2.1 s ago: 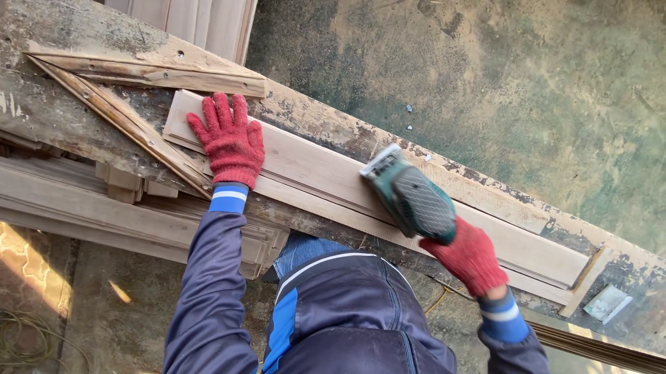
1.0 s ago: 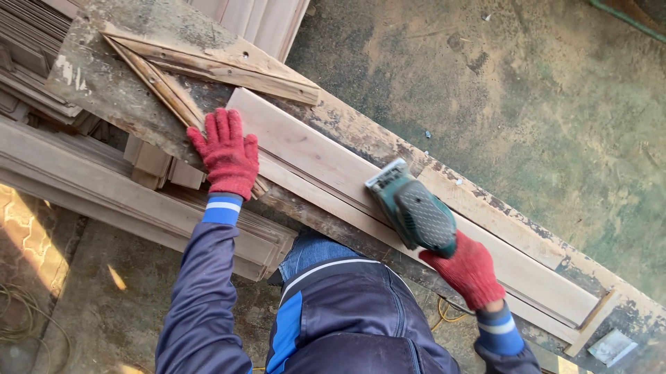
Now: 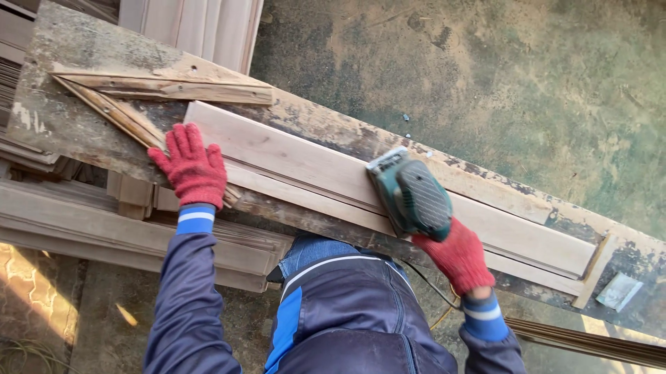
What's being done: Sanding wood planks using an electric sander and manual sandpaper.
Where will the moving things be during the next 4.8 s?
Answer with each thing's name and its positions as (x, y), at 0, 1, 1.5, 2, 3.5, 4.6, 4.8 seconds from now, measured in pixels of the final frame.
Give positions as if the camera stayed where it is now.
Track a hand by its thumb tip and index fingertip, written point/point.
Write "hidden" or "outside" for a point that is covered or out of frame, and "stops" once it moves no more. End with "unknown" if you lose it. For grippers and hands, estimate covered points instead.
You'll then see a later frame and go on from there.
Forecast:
green electric sander: (411, 195) (541, 241) (449, 193) (516, 224) (508, 224) (556, 237) (597, 244)
left hand: (215, 147)/(189, 127) (373, 153)/(349, 132) (366, 154)/(344, 133) (363, 156)/(342, 136) (348, 175)/(345, 153) (330, 175)/(333, 155) (323, 177)/(324, 157)
right hand: (407, 236)/(432, 232) (541, 278)/(556, 277) (465, 235)/(477, 224) (527, 266)/(536, 257) (523, 264)/(535, 251) (562, 279)/(572, 267) (593, 284)/(604, 279)

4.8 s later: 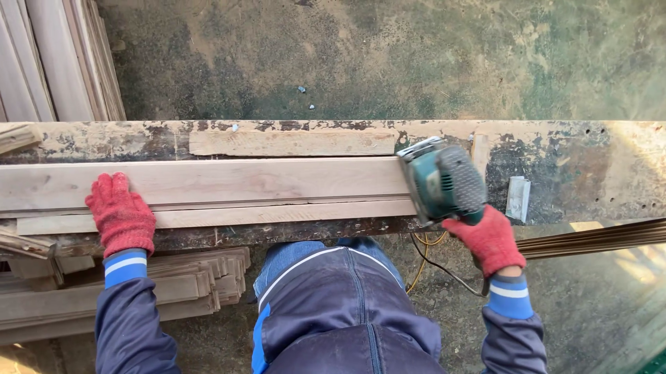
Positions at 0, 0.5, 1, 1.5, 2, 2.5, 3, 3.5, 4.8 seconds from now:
green electric sander: (442, 183) (438, 181) (313, 184) (288, 187) (402, 193) (349, 198) (257, 181) (282, 178) (371, 180)
left hand: (135, 196)/(122, 176) (159, 183)/(112, 173) (171, 176)/(127, 164) (168, 177)/(125, 166) (159, 177)/(115, 164) (162, 172)/(120, 160) (156, 170)/(115, 156) (157, 171)/(115, 159) (162, 172)/(119, 161)
right hand: (444, 227)/(463, 218) (451, 224)/(469, 209) (345, 216)/(352, 195) (315, 216)/(328, 196) (432, 232)/(439, 206) (371, 233)/(389, 213) (270, 221)/(295, 203) (286, 218)/(315, 205) (364, 219)/(388, 219)

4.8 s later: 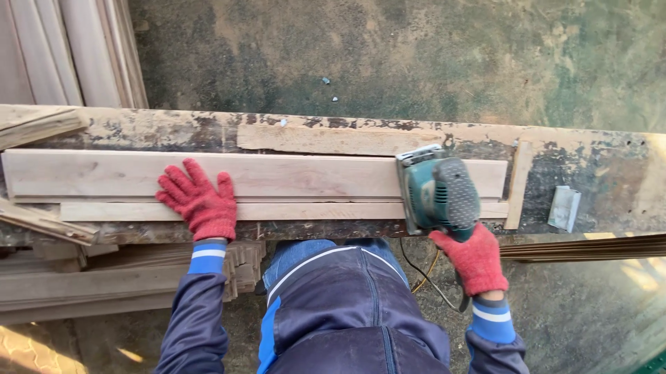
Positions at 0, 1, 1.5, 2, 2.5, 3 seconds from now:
green electric sander: (438, 193) (357, 183) (494, 204) (535, 198) (422, 204) (440, 204)
left hand: (227, 174)/(187, 161) (214, 191)/(205, 172) (195, 188)/(186, 170) (170, 188)/(144, 154) (185, 192)/(160, 163) (189, 189)/(166, 160)
right hand: (431, 233)/(453, 233) (368, 225)/(385, 208) (491, 244)/(508, 237) (525, 239)/(544, 233) (429, 244)/(446, 229) (446, 247)/(461, 226)

